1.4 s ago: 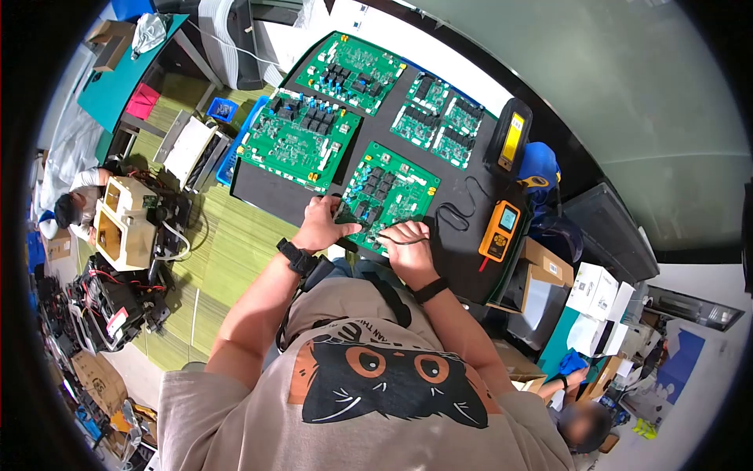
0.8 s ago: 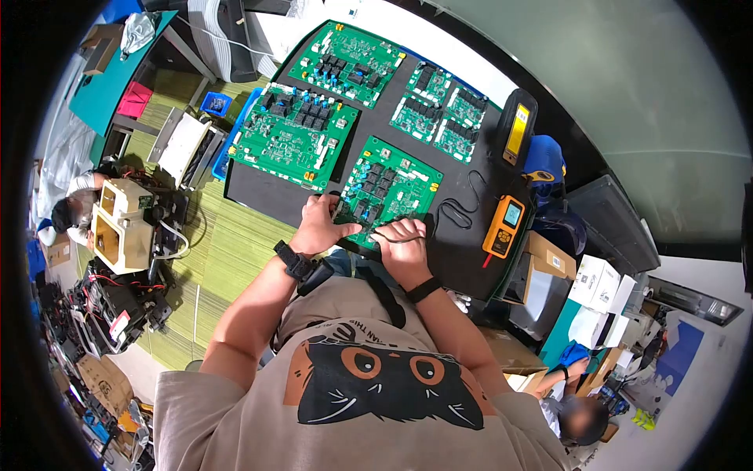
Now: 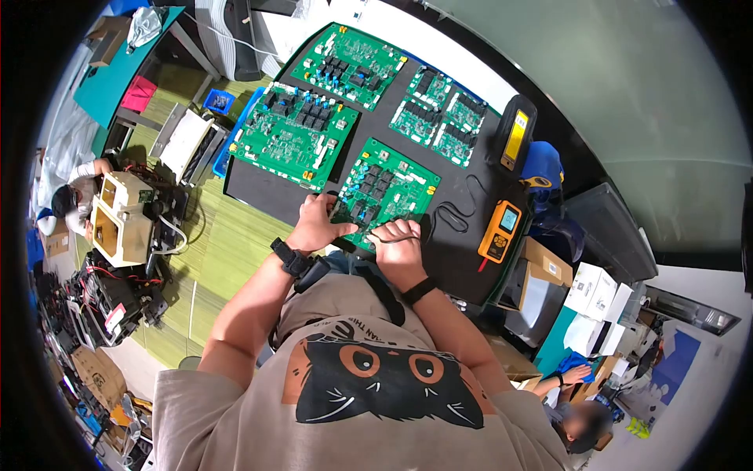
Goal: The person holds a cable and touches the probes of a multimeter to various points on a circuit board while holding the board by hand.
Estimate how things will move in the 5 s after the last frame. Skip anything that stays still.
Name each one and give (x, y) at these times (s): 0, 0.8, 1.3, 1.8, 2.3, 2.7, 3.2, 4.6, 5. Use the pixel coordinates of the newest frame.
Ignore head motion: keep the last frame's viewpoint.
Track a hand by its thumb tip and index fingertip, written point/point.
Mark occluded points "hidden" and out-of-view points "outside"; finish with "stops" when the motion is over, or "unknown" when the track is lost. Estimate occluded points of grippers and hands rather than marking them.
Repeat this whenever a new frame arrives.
meter probe with black cable: (382, 240) (374, 229) (370, 224) (372, 225) (379, 231) (401, 234) (431, 232) stops
right hand: (375, 239)/(377, 239) (369, 237)/(371, 234) (364, 238)/(366, 234) (364, 238)/(367, 234) (370, 239)/(372, 236) (394, 237)/(394, 237) (421, 231)/(422, 230) (419, 226)/(420, 225) (419, 227)/(418, 225)

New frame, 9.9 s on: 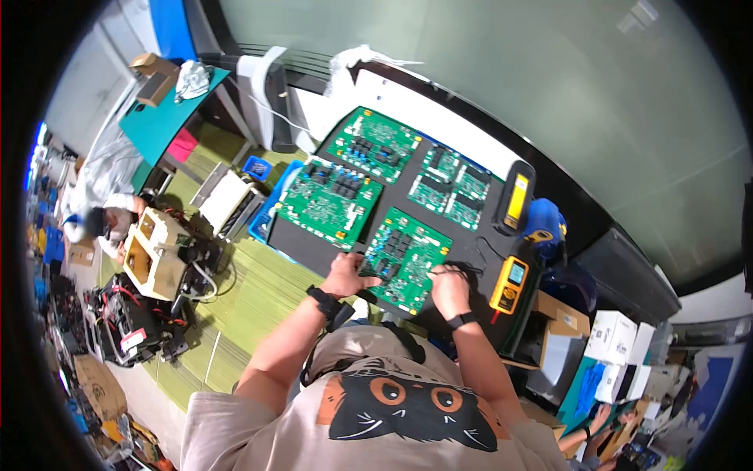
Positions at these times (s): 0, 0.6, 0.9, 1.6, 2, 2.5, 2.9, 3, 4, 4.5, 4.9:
meter probe with black cable: (441, 272) (449, 279) (442, 285) (443, 289) (443, 292) (444, 293) (431, 295) (432, 294) (438, 294) (431, 295) (426, 293)
left hand: (377, 282)/(360, 260) (378, 283)/(360, 258) (378, 282)/(361, 257) (375, 283)/(359, 257) (376, 279)/(365, 257) (363, 273)/(368, 263) (365, 273)/(367, 264) (365, 273)/(367, 264) (368, 275)/(371, 265) (382, 284)/(369, 263) (381, 284)/(367, 264)
right hand: (431, 275)/(434, 277) (440, 280)/(439, 279) (431, 284)/(431, 284) (432, 290)/(430, 289) (434, 292)/(432, 291) (433, 294)/(433, 293) (421, 296)/(423, 296) (423, 294)/(426, 293) (427, 298)/(429, 297) (421, 298)/(421, 293) (417, 297)/(417, 289)

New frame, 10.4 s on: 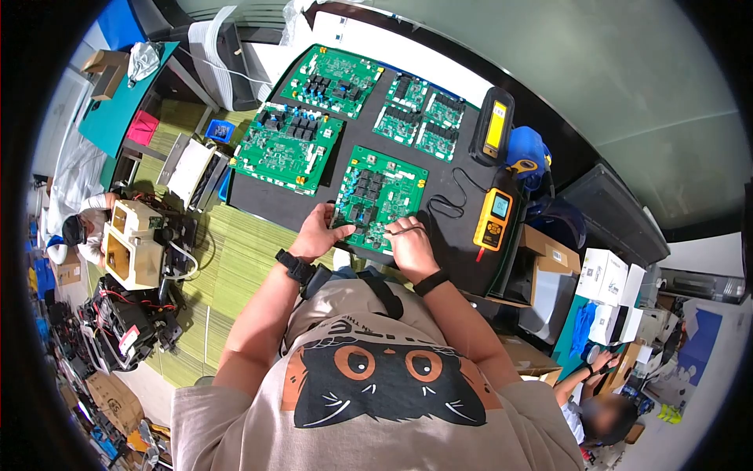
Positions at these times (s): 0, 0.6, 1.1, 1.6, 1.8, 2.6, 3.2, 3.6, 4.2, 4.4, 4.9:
meter probe with black cable: (398, 232) (397, 232) (398, 236) (396, 237) (396, 238) (400, 246) (400, 247) (399, 250) (397, 249) (396, 248) (395, 241)
right hand: (389, 237)/(389, 233) (390, 238)/(389, 234) (387, 239)/(389, 237) (387, 237)/(392, 234) (387, 237)/(393, 235) (388, 245)/(399, 245) (390, 246)/(401, 248) (390, 248)/(399, 251) (390, 250)/(397, 251) (390, 250)/(398, 251) (389, 248)/(399, 244)

